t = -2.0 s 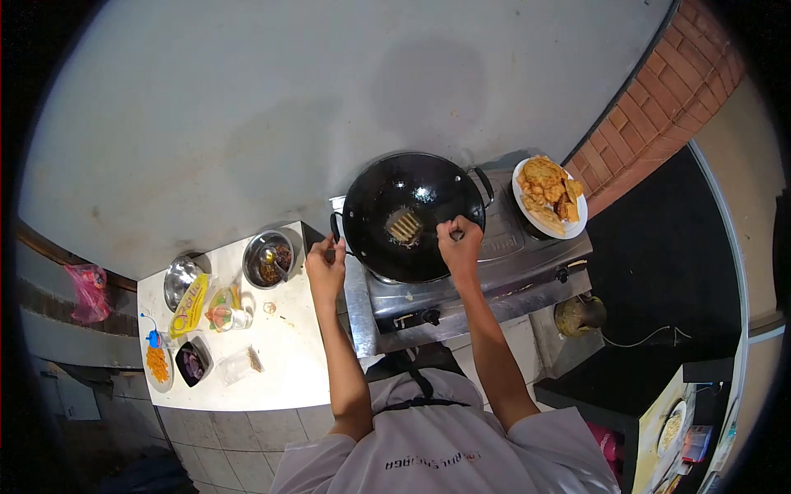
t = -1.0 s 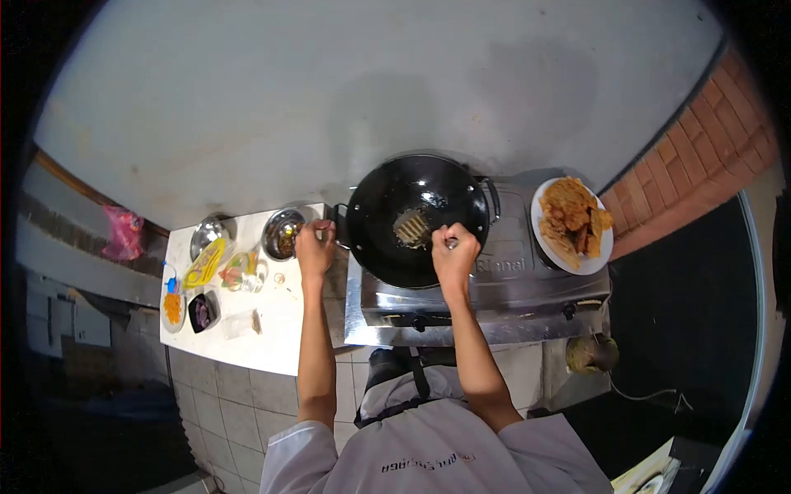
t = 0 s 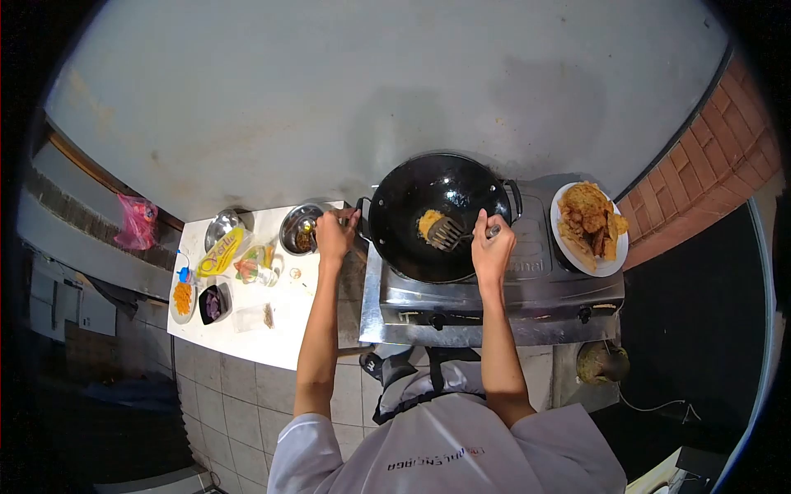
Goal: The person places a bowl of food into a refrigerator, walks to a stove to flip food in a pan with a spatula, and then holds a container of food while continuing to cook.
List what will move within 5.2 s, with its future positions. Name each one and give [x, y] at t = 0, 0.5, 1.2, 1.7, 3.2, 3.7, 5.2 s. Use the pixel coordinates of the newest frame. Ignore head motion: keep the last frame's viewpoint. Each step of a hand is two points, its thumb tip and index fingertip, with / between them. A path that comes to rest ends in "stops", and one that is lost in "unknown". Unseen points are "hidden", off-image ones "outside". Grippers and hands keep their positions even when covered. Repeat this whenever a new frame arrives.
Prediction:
right hand: [480, 213]/[484, 233] [478, 203]/[479, 219] [476, 198]/[478, 213] [479, 203]/[481, 219] [487, 208]/[487, 224] [489, 210]/[490, 226] [478, 216]/[480, 229]

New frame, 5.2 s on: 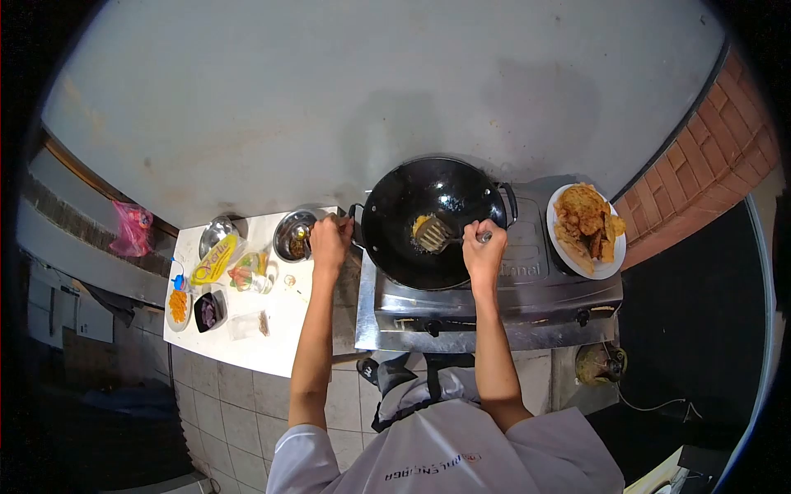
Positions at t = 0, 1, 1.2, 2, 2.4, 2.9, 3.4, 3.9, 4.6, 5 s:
slotted spatula: [450, 238] [453, 237] [458, 233] [461, 254] [463, 243] [462, 236] [460, 240] [458, 235] [432, 212] [441, 217]
small golden fritter: [425, 231] [425, 231] [430, 234] [421, 232] [421, 232] [421, 232] [421, 232] [414, 228] [396, 216] [417, 235]
right hand: [472, 222]/[475, 236] [472, 227]/[467, 237] [477, 231]/[469, 235] [477, 257]/[476, 259] [476, 240]/[481, 238] [479, 214]/[483, 222] [477, 212]/[482, 221] [482, 209]/[484, 218] [452, 200]/[451, 206] [462, 210]/[462, 213]

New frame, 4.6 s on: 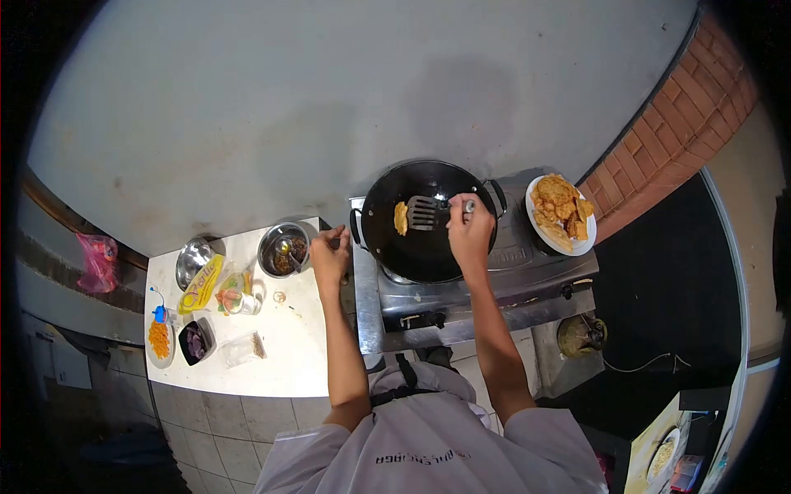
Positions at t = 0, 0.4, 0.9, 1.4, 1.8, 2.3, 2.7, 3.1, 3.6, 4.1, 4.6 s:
slotted spatula: [439, 211] [448, 215] [461, 237] [448, 240] [449, 238] [473, 216] [459, 226] [452, 223] [441, 229] [475, 231] [442, 239]
small golden fritter: [402, 219] [424, 235] [421, 232] [421, 232] [421, 232] [421, 232] [421, 232] [414, 231] [411, 245] [419, 230] [419, 230]
right hand: [457, 199]/[456, 205] [468, 207]/[466, 210] [491, 227]/[486, 232] [481, 224]/[474, 234] [480, 223]/[473, 232] [489, 210]/[485, 212] [475, 218]/[472, 221] [470, 218]/[465, 220] [460, 223]/[456, 227] [502, 220]/[496, 227] [468, 234]/[464, 240]

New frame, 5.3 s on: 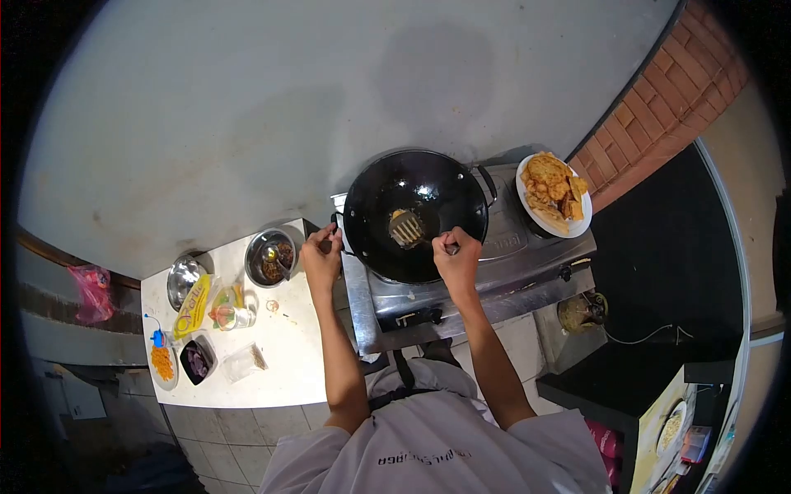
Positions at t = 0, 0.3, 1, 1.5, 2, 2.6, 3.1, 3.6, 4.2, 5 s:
slotted spatula: [424, 237] [424, 237] [431, 225] [435, 223] [438, 225] [437, 224] [447, 218] [443, 221] [449, 221] [442, 223]
right hand: [442, 236]/[448, 246] [441, 236]/[448, 246] [441, 220]/[449, 222] [446, 212]/[452, 213] [453, 214]/[462, 221] [449, 212]/[455, 225] [465, 198]/[467, 221] [465, 199]/[469, 221] [473, 197]/[471, 217] [457, 210]/[467, 224]

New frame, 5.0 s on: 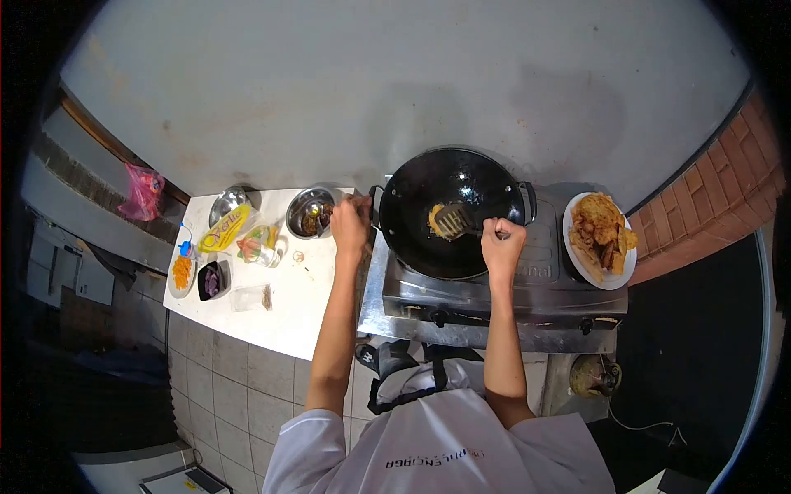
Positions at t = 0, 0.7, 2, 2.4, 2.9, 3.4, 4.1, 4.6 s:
right hand: [491, 219]/[497, 236] [487, 219]/[489, 232] [478, 224]/[479, 238] [474, 228]/[474, 240] stops

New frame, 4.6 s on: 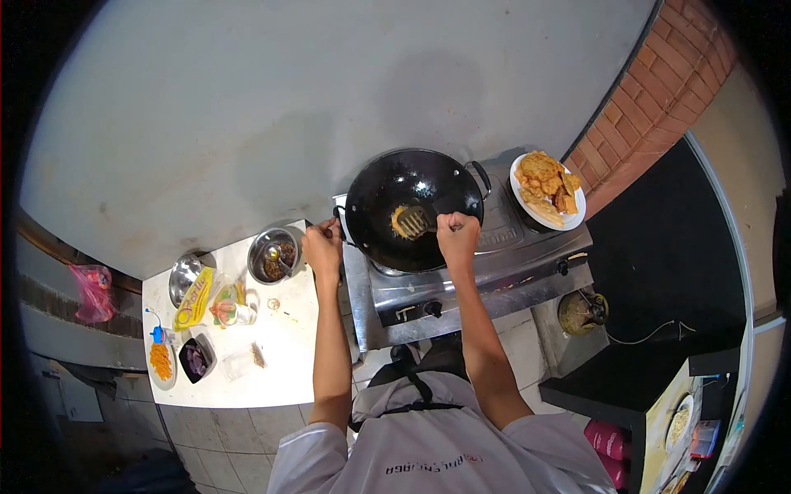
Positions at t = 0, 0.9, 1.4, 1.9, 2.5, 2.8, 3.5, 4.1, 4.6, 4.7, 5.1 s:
slotted spatula: [430, 225] [431, 225] [431, 224] [432, 224] [432, 224] [430, 225] [432, 219] [451, 208] [437, 218] stops
right hand: [443, 217]/[446, 228] [445, 216]/[446, 227] [444, 216]/[447, 228] [445, 215]/[449, 227] [443, 215]/[448, 227] [441, 215]/[446, 227] [443, 212]/[446, 222] [467, 192]/[468, 211] [447, 207]/[452, 220] [447, 208]/[453, 219] [450, 205]/[456, 214]

